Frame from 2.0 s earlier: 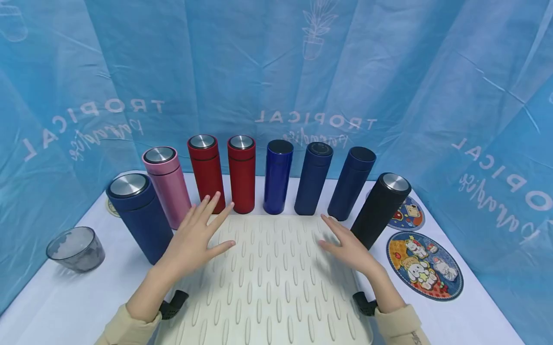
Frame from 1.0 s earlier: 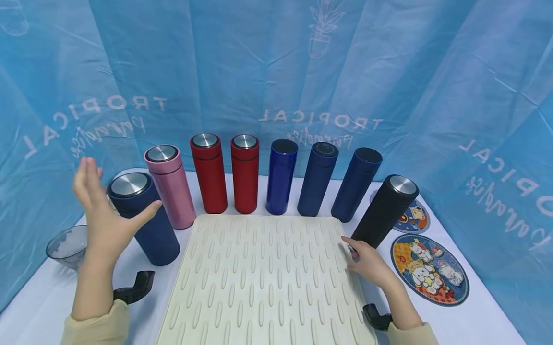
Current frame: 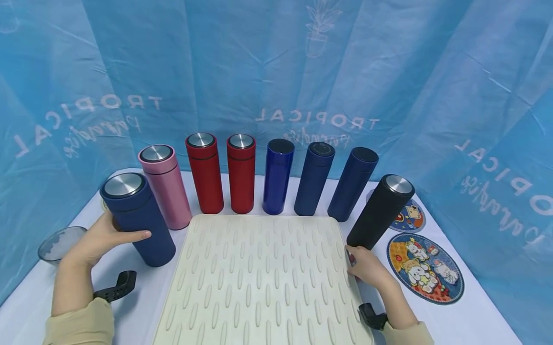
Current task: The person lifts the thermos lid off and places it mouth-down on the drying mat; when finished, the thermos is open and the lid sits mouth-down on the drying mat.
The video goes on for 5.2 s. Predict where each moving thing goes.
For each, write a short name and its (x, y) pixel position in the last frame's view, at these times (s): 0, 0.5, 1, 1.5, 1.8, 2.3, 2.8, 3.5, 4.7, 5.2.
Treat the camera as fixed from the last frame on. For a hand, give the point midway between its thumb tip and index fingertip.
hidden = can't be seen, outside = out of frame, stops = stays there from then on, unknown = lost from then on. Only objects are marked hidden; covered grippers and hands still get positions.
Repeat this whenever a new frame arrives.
navy blue thermos body: (143, 227) (144, 227) (168, 211) (199, 206) (206, 206) (215, 199) (218, 212) (220, 219) (226, 220) (226, 221)
navy thermos lid with steel top: (125, 189) (126, 190) (156, 176) (196, 175) (210, 178) (236, 184) (266, 199) (278, 218) (286, 219) (288, 220)
left hand: (139, 211) (142, 210) (170, 196) (199, 193) (206, 195) (220, 196) (237, 207) (249, 219) stops
right hand: (338, 259) (338, 259) (338, 258) (338, 259) (337, 259) (325, 231) (300, 199) (283, 201) (279, 207) (280, 210)

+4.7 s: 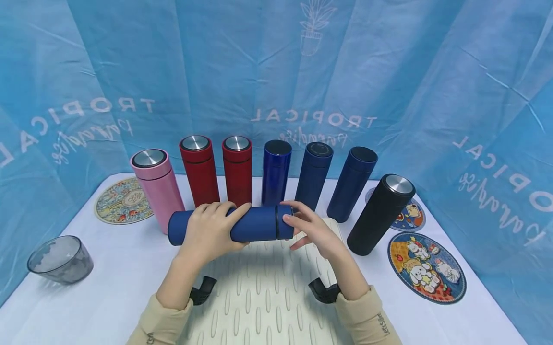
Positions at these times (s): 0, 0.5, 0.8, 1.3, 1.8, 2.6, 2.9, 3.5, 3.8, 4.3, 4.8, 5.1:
right hand: (278, 210) (279, 213) (278, 215) (277, 221) (277, 224) (280, 217) (280, 220) (281, 211) (282, 215) (280, 217) (278, 223) (280, 213)

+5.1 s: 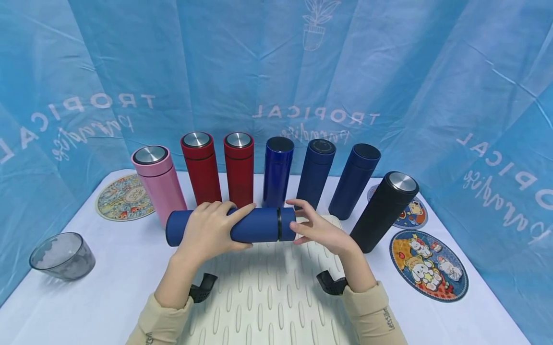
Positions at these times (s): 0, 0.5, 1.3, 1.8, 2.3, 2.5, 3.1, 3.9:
right hand: (282, 211) (281, 217) (286, 211) (281, 215) (280, 222) (280, 223) (285, 215) (281, 221)

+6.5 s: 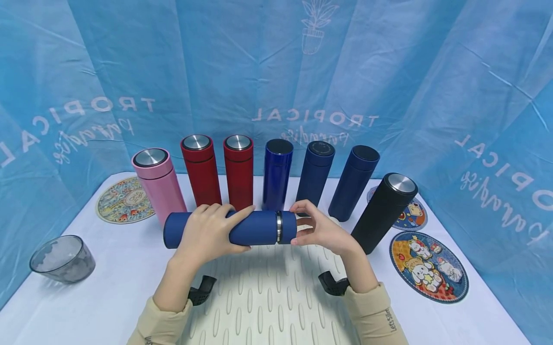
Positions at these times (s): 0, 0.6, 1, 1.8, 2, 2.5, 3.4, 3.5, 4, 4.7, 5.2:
navy blue thermos body: (222, 228) (222, 228) (223, 228) (222, 226) (223, 224) (210, 212) (142, 221) (141, 222) (137, 227) (133, 230) (135, 231)
left hand: (246, 229) (246, 229) (246, 228) (244, 225) (240, 222) (208, 212) (136, 210) (134, 211) (129, 213) (124, 216) (126, 219)
right hand: (284, 225) (285, 211) (283, 215) (291, 211) (291, 212) (289, 213) stops

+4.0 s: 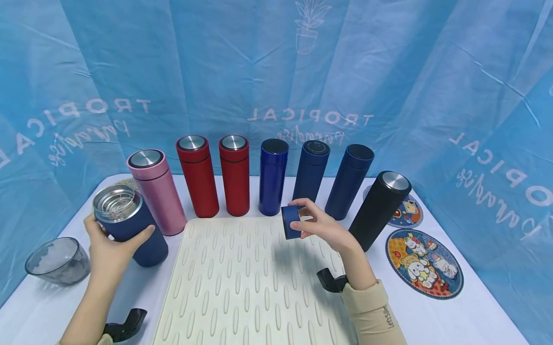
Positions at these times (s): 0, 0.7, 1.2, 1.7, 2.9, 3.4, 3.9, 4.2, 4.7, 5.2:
navy thermos lid with steel top: (291, 222) (289, 223) (289, 223) (282, 223) (208, 229) (200, 234) stops
right hand: (285, 214) (283, 214) (282, 215) (273, 213) (199, 225) (190, 231) (189, 232) (189, 231) (197, 225) (222, 216)

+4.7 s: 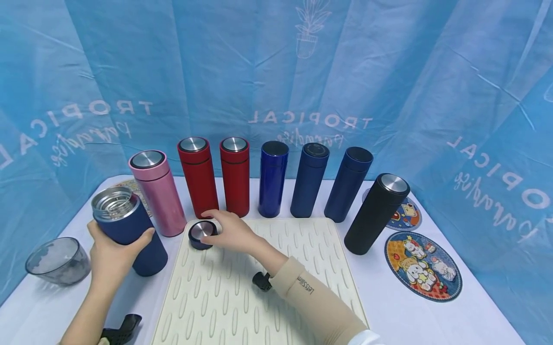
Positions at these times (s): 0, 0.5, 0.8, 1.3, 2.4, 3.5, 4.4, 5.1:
right hand: (197, 226) (222, 217) (241, 214) (272, 215) (312, 219) (312, 225) stops

